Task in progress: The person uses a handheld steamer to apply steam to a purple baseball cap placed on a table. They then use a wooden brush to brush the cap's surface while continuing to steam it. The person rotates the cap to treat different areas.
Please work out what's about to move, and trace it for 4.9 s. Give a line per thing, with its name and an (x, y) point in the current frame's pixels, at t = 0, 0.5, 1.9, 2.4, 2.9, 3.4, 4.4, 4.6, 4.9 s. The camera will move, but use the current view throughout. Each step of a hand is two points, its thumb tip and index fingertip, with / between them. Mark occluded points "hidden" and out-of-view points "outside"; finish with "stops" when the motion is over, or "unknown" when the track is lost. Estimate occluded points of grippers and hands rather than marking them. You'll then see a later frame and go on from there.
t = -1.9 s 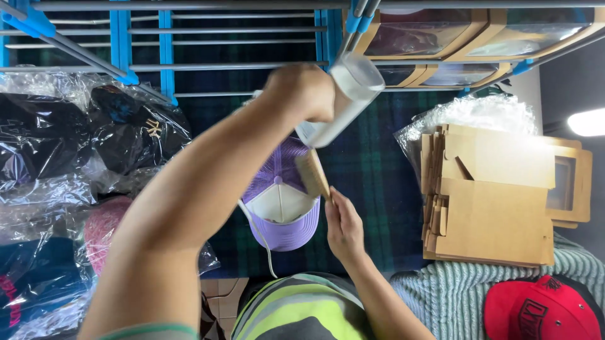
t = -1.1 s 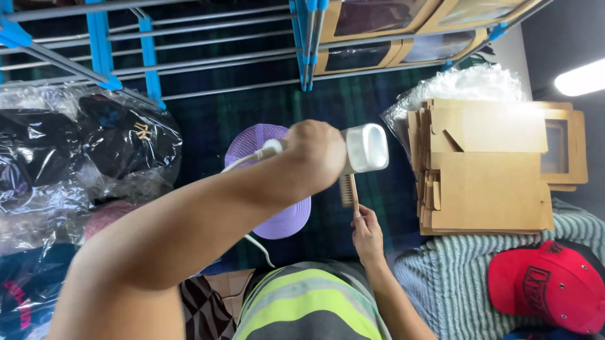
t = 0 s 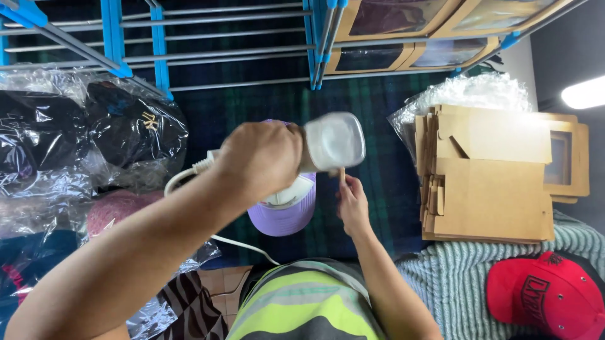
white handheld steamer: (321, 146) (371, 164) (333, 96) (301, 38) (253, 105) (276, 104) (185, 125) (249, 118) (224, 91)
wooden brush: (341, 176) (364, 214) (348, 162) (303, 125) (324, 116) (344, 143) (299, 104) (319, 127) (326, 128)
left hand: (290, 152)/(286, 141) (346, 189)/(348, 177) (307, 100)/(307, 93) (268, 69)/(259, 64) (227, 135)/(213, 126) (257, 131)/(243, 121) (189, 149)/(169, 142) (232, 151)/(219, 135) (219, 110)/(214, 111)
right hand: (344, 180)/(341, 178) (368, 223)/(364, 218) (362, 179)/(360, 175) (325, 144)/(320, 137) (338, 132)/(335, 128) (356, 161)/(356, 158) (315, 112)/(318, 106) (325, 133)/(328, 126) (346, 143)/(347, 138)

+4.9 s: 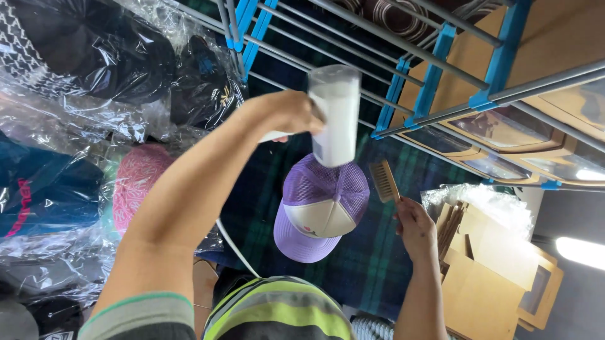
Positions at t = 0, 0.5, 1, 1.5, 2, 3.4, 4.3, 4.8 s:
white handheld steamer: (331, 115) (265, 142) (316, 137) (279, 134) (337, 120) (300, 118) (325, 173) (245, 201)
wooden brush: (386, 182) (328, 167) (362, 139) (388, 191) (391, 187) (400, 197) (380, 192) (354, 195)
left hand: (321, 130)/(306, 125) (259, 155)/(247, 154) (307, 162)/(286, 144) (269, 145)/(259, 147) (325, 134)/(315, 127) (291, 134)/(275, 127) (308, 201)/(288, 182) (250, 223)/(247, 226)
right hand: (401, 205)/(399, 200) (356, 176)/(352, 167) (376, 155)/(379, 150) (404, 212)/(405, 208) (412, 213)/(412, 204) (411, 223)/(410, 218) (392, 222)/(392, 214) (380, 220)/(379, 205)

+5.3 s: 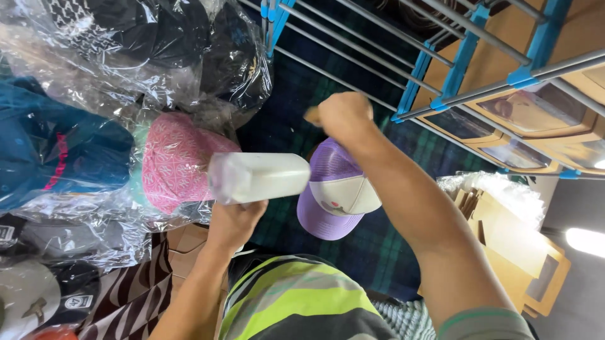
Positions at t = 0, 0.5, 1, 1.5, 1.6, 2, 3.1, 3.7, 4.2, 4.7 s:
white handheld steamer: (257, 178) (358, 151) (278, 168) (275, 167) (290, 155) (280, 146) (303, 222) (359, 200) (356, 197) (295, 213)
wooden brush: (313, 115) (395, 127) (407, 135) (413, 134) (413, 134) (398, 131) (409, 154) (415, 155) (408, 145) (408, 138)
left hand: (270, 198)/(265, 202) (341, 177)/(325, 159) (278, 190)/(274, 194) (275, 186)/(269, 191) (290, 173)/(280, 179) (280, 163)/(271, 168) (312, 231)/(286, 225) (337, 213)/(330, 217) (336, 211)/(325, 207) (307, 225)/(285, 217)
right hand: (332, 122)/(334, 126) (405, 155)/(408, 150) (408, 163)/(412, 158) (411, 164)/(415, 157) (410, 165)/(415, 158) (406, 162)/(410, 154) (404, 179)/(407, 179) (394, 175)/(398, 180) (394, 167)/(400, 173) (395, 160)/(399, 166)

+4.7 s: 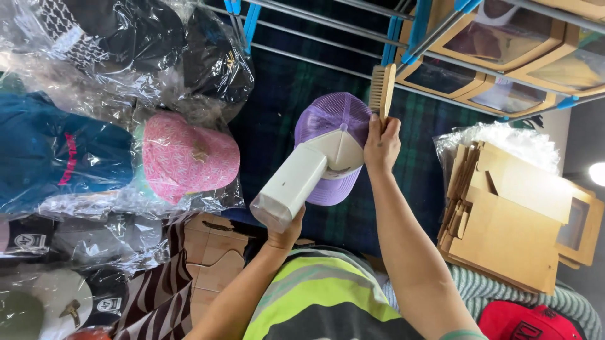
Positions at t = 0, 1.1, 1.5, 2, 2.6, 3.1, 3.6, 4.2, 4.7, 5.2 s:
white handheld steamer: (289, 187) (302, 164) (335, 146) (287, 192) (225, 185) (214, 190) (282, 190) (291, 184) (291, 175) (270, 200)
wooden brush: (383, 93) (379, 91) (377, 92) (377, 91) (306, 176) (293, 186) (380, 92) (376, 95) (378, 95) (390, 162)
left hand: (304, 198)/(280, 190) (296, 188)/(289, 178) (324, 167)/(312, 168) (294, 198)/(287, 204) (245, 193)/(255, 209) (240, 205)/(237, 196) (288, 199)/(281, 193) (296, 188)/(290, 181) (288, 191)/(282, 189) (279, 220)/(264, 213)
right hand: (374, 116)/(382, 123) (372, 116)/(380, 122) (371, 118)/(379, 124) (371, 117)/(378, 123) (331, 192)/(332, 195) (314, 197)/(316, 198) (372, 118)/(375, 128) (364, 116)/(372, 131) (365, 118)/(374, 131) (383, 173)/(386, 176)

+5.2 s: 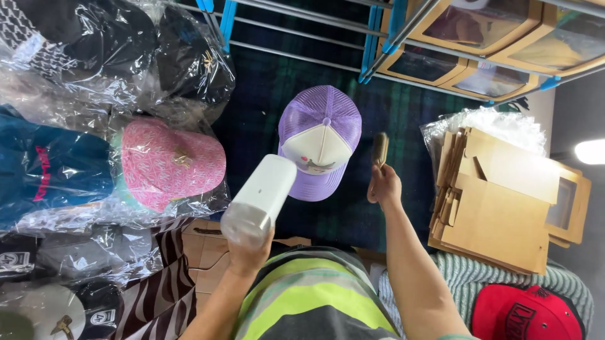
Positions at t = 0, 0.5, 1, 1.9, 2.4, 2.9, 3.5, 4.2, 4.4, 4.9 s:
white handheld steamer: (259, 200) (369, 174) (363, 182) (368, 170) (368, 193) (350, 201) (360, 177) (365, 180) (366, 199) (363, 205)
left hand: (269, 220)/(253, 215) (367, 212)/(348, 182) (336, 107)/(338, 99) (339, 101)/(338, 92) (341, 96)/(338, 89) (344, 95)/(341, 89) (340, 96)/(338, 88) (340, 97)/(336, 88) (341, 97)/(335, 89) (276, 169)/(283, 171)
right hand: (373, 166)/(377, 168) (347, 211)/(342, 208) (355, 213)/(355, 211) (363, 198)/(361, 191) (348, 199)/(343, 202) (325, 205)/(328, 211) (333, 194)/(354, 186) (338, 184)/(339, 192) (346, 203)/(335, 217) (349, 216)/(354, 230)

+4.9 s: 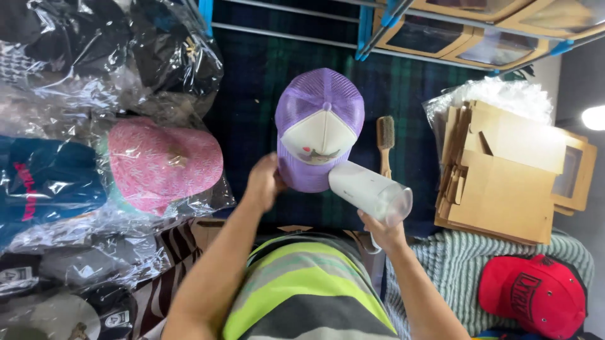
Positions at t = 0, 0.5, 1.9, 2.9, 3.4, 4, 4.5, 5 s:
white handheld steamer: (370, 193) (305, 199) (304, 190) (219, 103) stops
wooden brush: (385, 141) (385, 141) (385, 141) (385, 141) (391, 147) (318, 176) (364, 168) (338, 162)
left hand: (276, 158)/(283, 160) (277, 171)/(284, 168) (282, 172)/(285, 167) (216, 125)/(216, 121) (243, 158)/(234, 147) (278, 167)/(291, 171) stops
right hand: (357, 205)/(362, 218) (320, 227)/(328, 203) (322, 221)/(324, 197) (337, 175)/(329, 168) (388, 176)/(397, 168) (332, 198)/(336, 192) (367, 189)/(375, 180) (347, 175)/(354, 168)

